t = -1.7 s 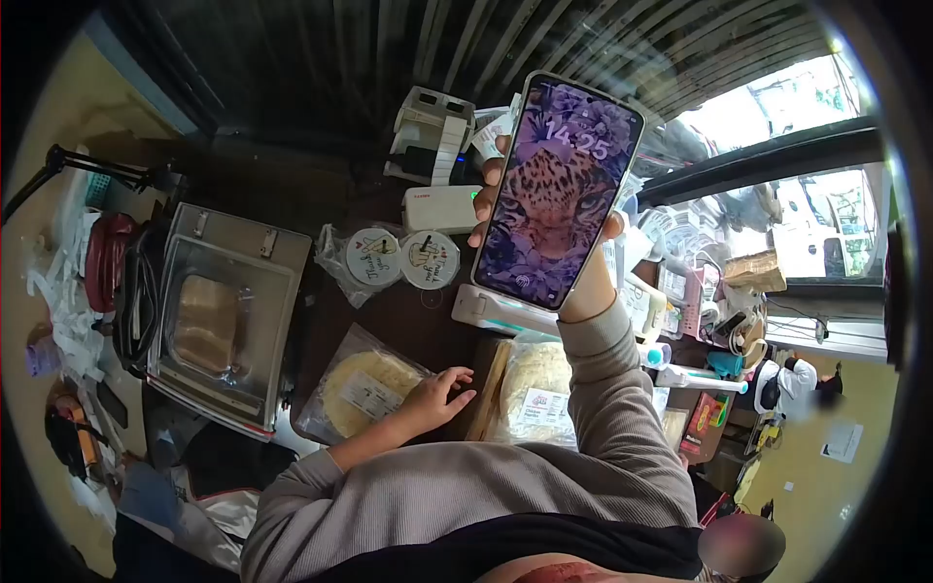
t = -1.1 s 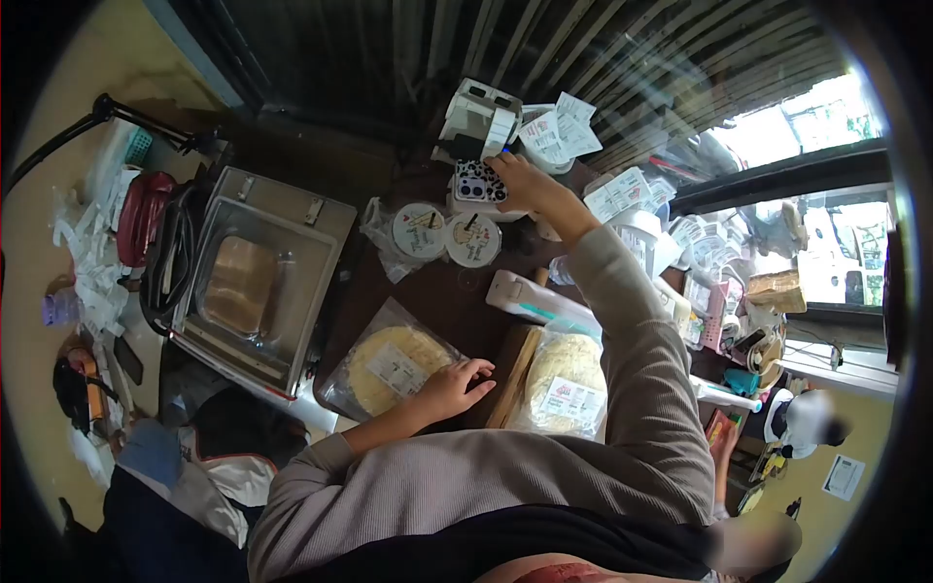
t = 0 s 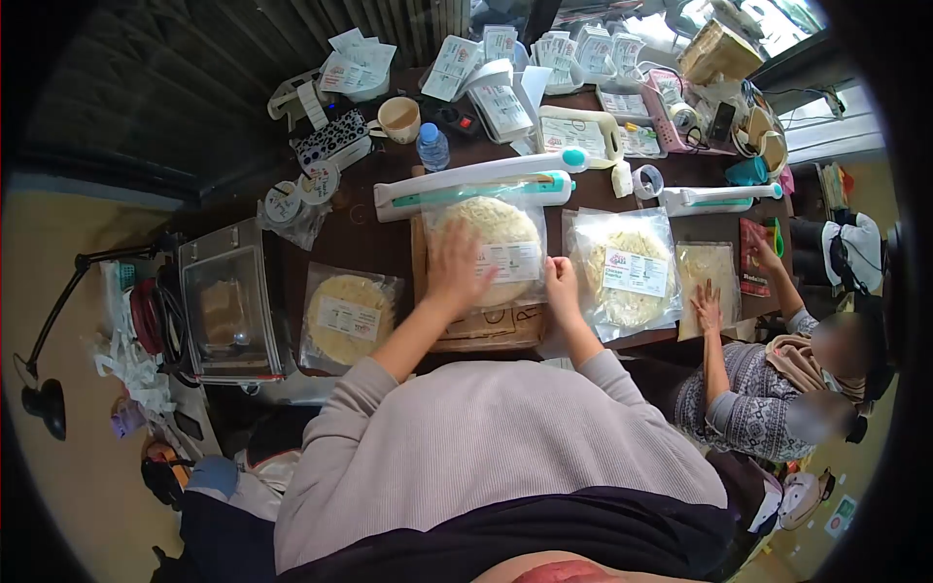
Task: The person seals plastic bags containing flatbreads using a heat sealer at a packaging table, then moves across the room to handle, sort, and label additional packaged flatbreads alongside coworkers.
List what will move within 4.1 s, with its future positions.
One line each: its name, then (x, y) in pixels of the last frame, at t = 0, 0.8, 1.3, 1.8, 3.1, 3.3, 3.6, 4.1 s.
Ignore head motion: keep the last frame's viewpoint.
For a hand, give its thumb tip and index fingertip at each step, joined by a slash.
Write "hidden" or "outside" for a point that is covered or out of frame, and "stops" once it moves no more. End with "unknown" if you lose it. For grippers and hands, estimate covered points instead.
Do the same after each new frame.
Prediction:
bagged flatbread with label: (487, 251) (491, 254) (496, 270) (496, 271) (494, 299) (500, 304) (509, 305) (547, 282)
left hand: (496, 270)/(477, 228) (523, 300)/(515, 254) (503, 336)/(496, 300) (501, 326)/(489, 293) (447, 235)/(466, 243) (461, 254)/(478, 261) (462, 278)/(484, 284) (495, 305)/(507, 305)
right hand: (547, 260)/(548, 263) (543, 277)/(548, 273) (534, 214)/(545, 197) (519, 224)/(538, 223) (523, 273)/(550, 254) (526, 290)/(547, 261) (536, 303)/(543, 264) (588, 283)/(605, 254)

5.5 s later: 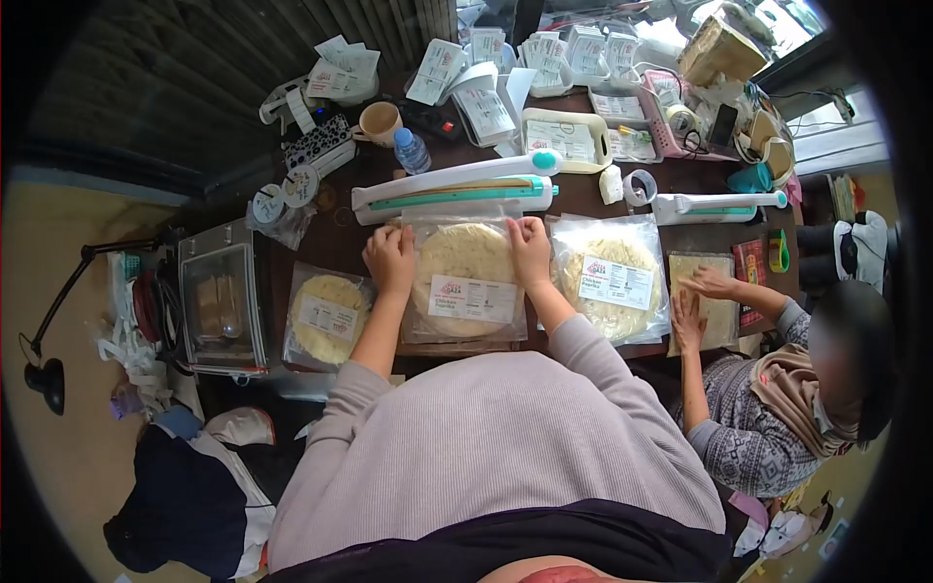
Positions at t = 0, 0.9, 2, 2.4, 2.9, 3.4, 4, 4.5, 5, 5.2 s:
white and teal heat sealer: (455, 189) (455, 189) (432, 192) (429, 193) (445, 186) (446, 190) (446, 188) (447, 199) (452, 198) (455, 189)
bagged flatbread with label: (465, 277) (464, 248) (458, 251) stops
left hand: (409, 228)/(405, 236) (397, 213)/(386, 213) (443, 312)/(418, 284) (401, 320)/(390, 308) (275, 362)/(266, 358) (283, 344)/(282, 347) (280, 344)/(285, 353) (288, 344)/(287, 355) (270, 373)/(276, 369) (267, 355)/(272, 351)
right hand: (515, 220)/(517, 230) (518, 190)/(523, 210) (428, 162)/(452, 171) (431, 162)/(458, 171) (437, 161)/(464, 173) (434, 166)/(460, 167) (404, 145)/(437, 150) (398, 166)/(430, 180) (411, 167)/(426, 167) (453, 219)/(464, 193)

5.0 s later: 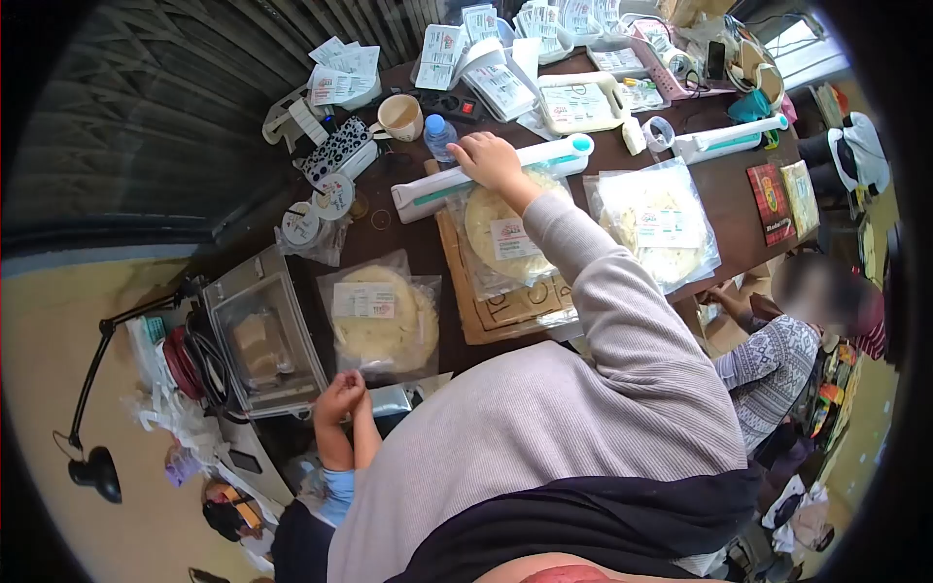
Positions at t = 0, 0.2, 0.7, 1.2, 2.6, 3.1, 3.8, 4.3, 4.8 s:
bagged flatbread with label: (510, 230) (513, 226) (507, 218) (767, 191) (713, 218) stops
bagged flatbread with label: (380, 316) (380, 316) (375, 322) (362, 315) (523, 236) (513, 235) stops
left hand: (348, 399)/(353, 393) (334, 382)/(338, 376) (330, 373)/(336, 373) (292, 340)/(293, 331) (452, 224)/(459, 219) (452, 209)/(447, 219) (545, 237)/(511, 203) (539, 239)/(509, 207) (389, 331)/(362, 321)
right hand: (453, 151)/(464, 150) (521, 193)/(527, 165) (568, 179)/(564, 183) (814, 224)/(810, 220) (592, 190)/(577, 195) (560, 178)/(559, 186) (500, 142)/(497, 127) (446, 158)/(477, 166) (444, 158)/(474, 163)

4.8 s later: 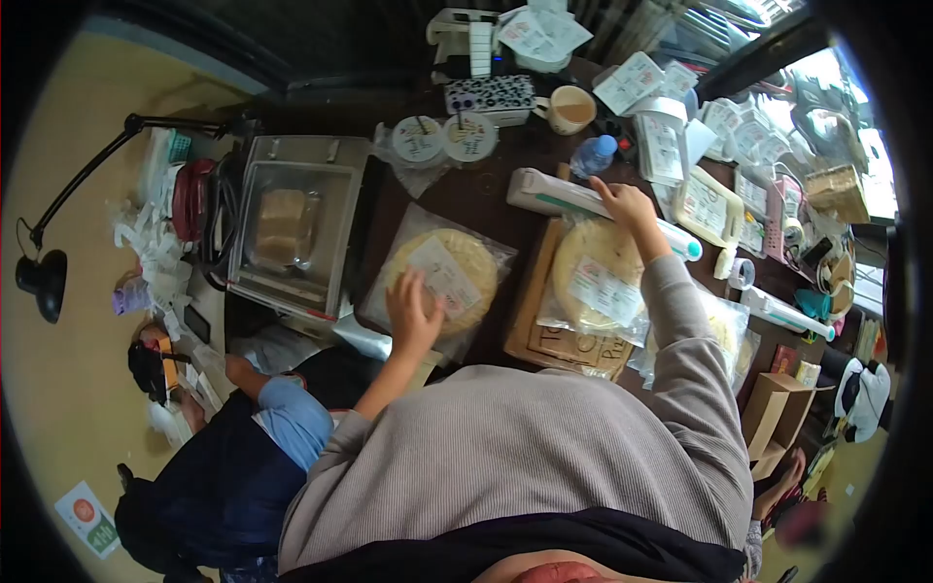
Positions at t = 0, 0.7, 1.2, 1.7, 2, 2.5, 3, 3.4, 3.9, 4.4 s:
left hand: (443, 299)/(422, 273) (384, 290)/(378, 300) (386, 290)/(378, 303) (383, 299)/(383, 307) (378, 304)/(382, 313) (363, 304)/(365, 308) (485, 309)/(469, 302) (553, 312)/(537, 322) stops

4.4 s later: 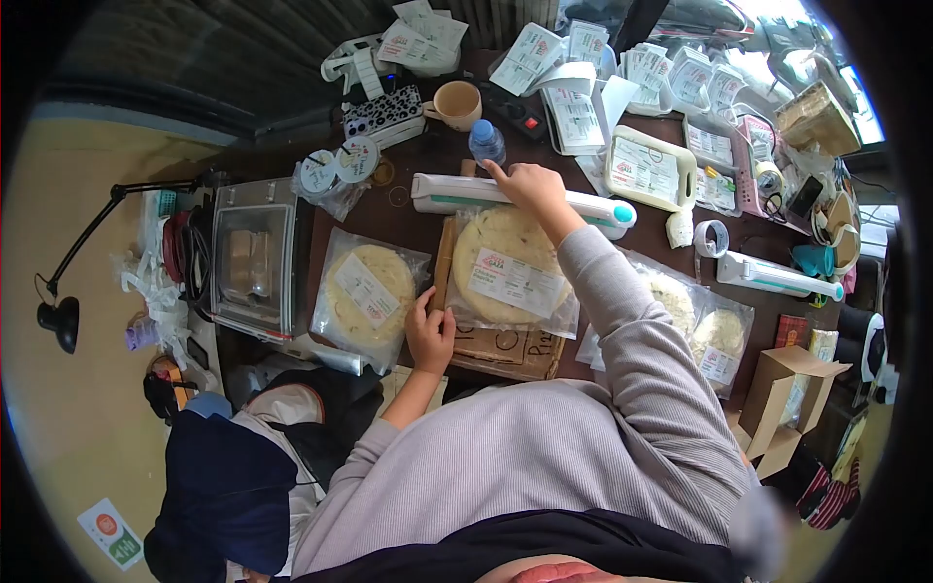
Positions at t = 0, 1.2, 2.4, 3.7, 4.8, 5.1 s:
bagged flatbread with label: (510, 270) (504, 271) (682, 400) hidden hidden hidden
bagged flatbread with label: (369, 293) (369, 293) (518, 419) (511, 267) stops
left hand: (451, 311)/(443, 321) (313, 315)/(314, 316) (517, 449)/(506, 442) (541, 280)/(526, 236) (406, 302)/(388, 270) (325, 300)/(317, 291)
right hand: (488, 166)/(516, 186) (537, 285)/(565, 266) (548, 446)/(545, 425) (547, 180)/(555, 173) (487, 161)/(518, 184) (488, 160)/(516, 183)

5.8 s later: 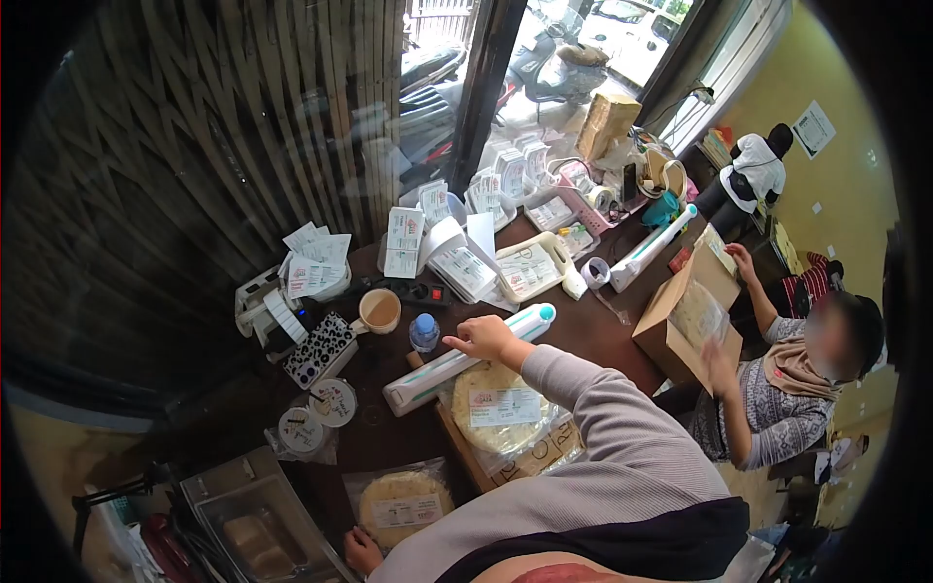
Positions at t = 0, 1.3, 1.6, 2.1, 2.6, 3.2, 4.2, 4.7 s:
bagged flatbread with label: (404, 509) (404, 509) (404, 509) (404, 509) (426, 517) (489, 557) (689, 434) (594, 422)
bagged flatbread with label: (500, 407) (500, 407) (500, 407) (500, 407) (497, 403) (583, 370) (640, 359) (640, 359)
left hand: (355, 528)/(357, 535) (364, 535)/(362, 538) (364, 535)/(361, 539) (368, 532)/(363, 537) (379, 553)/(381, 559) outside/(384, 574) (695, 433)/(686, 435) (513, 446)/(521, 426)
right hand: (446, 341)/(468, 343) (450, 346)/(472, 345) (451, 347)/(473, 346) (486, 379)/(484, 358) (556, 413)/(561, 409) (629, 348)/(621, 347) (694, 431)/(683, 429) (632, 354)/(615, 363)

